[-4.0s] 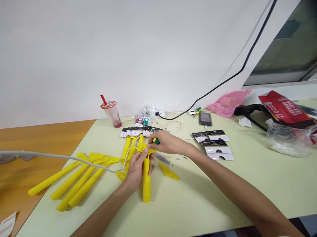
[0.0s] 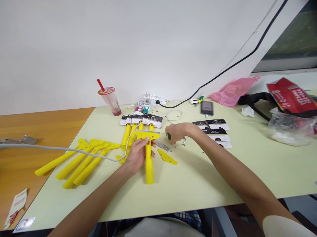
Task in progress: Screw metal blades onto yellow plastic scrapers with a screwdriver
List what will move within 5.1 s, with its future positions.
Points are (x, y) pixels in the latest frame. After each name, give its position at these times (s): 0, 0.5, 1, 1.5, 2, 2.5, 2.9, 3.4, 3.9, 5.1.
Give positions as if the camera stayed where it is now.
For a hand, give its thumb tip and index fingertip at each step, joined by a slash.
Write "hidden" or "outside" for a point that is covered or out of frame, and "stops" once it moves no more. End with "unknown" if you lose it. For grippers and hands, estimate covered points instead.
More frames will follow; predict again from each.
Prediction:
yellow plastic scraper with metal blade: (149, 154) (150, 157) (150, 162) (150, 163) (150, 161) (150, 161) (150, 161) (150, 161) (150, 160) (145, 154)
green and yellow screwdriver: (169, 136) (163, 126) (154, 136) (155, 134) (156, 130) (156, 131) (155, 132) (157, 132) (157, 131) (166, 140)
left hand: (152, 139)/(152, 141) (156, 140)/(155, 146) (157, 143)/(157, 148) (157, 144)/(156, 148) (157, 143)/(156, 148) (157, 143)/(156, 148) (157, 143)/(156, 149) (157, 143)/(156, 150) (157, 143)/(155, 149) (151, 137)/(150, 143)
right hand: (174, 144)/(174, 142) (159, 129)/(160, 133) (152, 139)/(153, 141) (152, 140)/(151, 142) (149, 142)/(150, 134) (149, 146)/(152, 139) (146, 143)/(153, 139) (149, 140)/(152, 140) (149, 139)/(152, 140) (170, 157)/(170, 148)

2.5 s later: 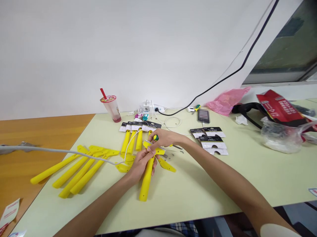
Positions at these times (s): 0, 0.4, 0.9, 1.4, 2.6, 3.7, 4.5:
yellow plastic scraper with metal blade: (149, 168) (149, 168) (150, 168) (149, 167) (145, 161) (146, 161) (148, 162)
green and yellow screwdriver: (156, 138) (155, 139) (156, 139) (156, 138) (165, 147) (165, 139) (160, 135)
left hand: (157, 150)/(155, 155) (156, 150)/(156, 156) (156, 150)/(156, 157) (156, 150)/(155, 156) (150, 144)/(149, 150) (151, 145)/(150, 150) (152, 145)/(152, 150)
right hand: (149, 153)/(151, 145) (146, 150)/(152, 146) (148, 147)/(152, 147) (148, 146)/(151, 147) (169, 164)/(169, 155) (162, 147)/(161, 148) (153, 146)/(152, 139)

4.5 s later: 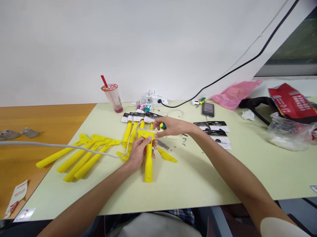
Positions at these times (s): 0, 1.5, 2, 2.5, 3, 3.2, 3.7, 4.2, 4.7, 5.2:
yellow plastic scraper with metal blade: (149, 152) (149, 134) (150, 133) (153, 147) (154, 153) (152, 151) (147, 146) stops
green and yellow screwdriver: (163, 126) (167, 118) (166, 119) (168, 121) (170, 122) (173, 114) (176, 122) (172, 127) (173, 126) (178, 118)
left hand: (154, 136)/(154, 141) (152, 140)/(157, 126) (151, 141)/(157, 127) (160, 144)/(155, 134) (162, 151)/(155, 137) (159, 148)/(153, 135) (152, 142)/(148, 133) (151, 141)/(148, 130) (152, 142)/(148, 131) (152, 142)/(147, 134)
right hand: (155, 137)/(154, 130) (156, 125)/(157, 127) (156, 126)/(151, 120) (152, 126)/(157, 132) (157, 131)/(162, 134) (162, 119)/(163, 119) (172, 124)/(171, 120) (167, 129)/(166, 125) (168, 130)/(167, 125) (172, 122)/(173, 116)

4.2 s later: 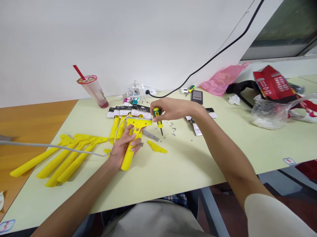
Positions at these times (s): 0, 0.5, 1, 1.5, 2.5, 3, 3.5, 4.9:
yellow plastic scraper with metal blade: (134, 140) (134, 140) (135, 141) (137, 143) (138, 145) stops
green and yellow screwdriver: (158, 118) (159, 117) (161, 108) (150, 103) (146, 107) (146, 107) (146, 107) (135, 115)
left hand: (137, 135)/(134, 124) (138, 135)/(134, 125) (139, 135)/(134, 128) (142, 138)/(138, 130) (143, 139)/(138, 131) (143, 139)/(139, 131) (142, 139)/(139, 131) (144, 141)/(142, 131)
right hand: (153, 121)/(153, 116) (154, 122)/(154, 116) (153, 113)/(156, 106) (143, 110)/(145, 101) (140, 112)/(142, 105) (140, 112)/(141, 106) (139, 113)/(142, 106) (129, 124)/(126, 116)

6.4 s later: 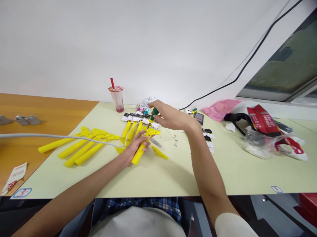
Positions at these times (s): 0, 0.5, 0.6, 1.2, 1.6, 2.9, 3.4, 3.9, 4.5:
right hand: (155, 116)/(148, 111) (145, 114)/(145, 113) (145, 112)/(144, 113) (148, 121)/(146, 117) (150, 119)/(145, 112) (148, 116)/(148, 116) (150, 119)/(147, 117) (150, 118)/(146, 114) (148, 121)/(145, 116)

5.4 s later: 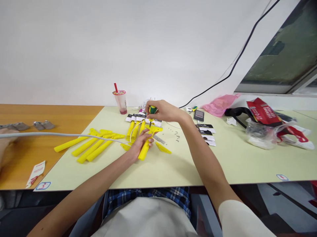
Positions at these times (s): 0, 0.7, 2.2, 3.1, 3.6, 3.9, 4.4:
right hand: (148, 117)/(148, 114) (150, 116)/(149, 111) (148, 116)/(155, 112) (147, 116)/(151, 114) (155, 120)/(151, 115) (152, 118)/(150, 114) (151, 117)/(152, 112)

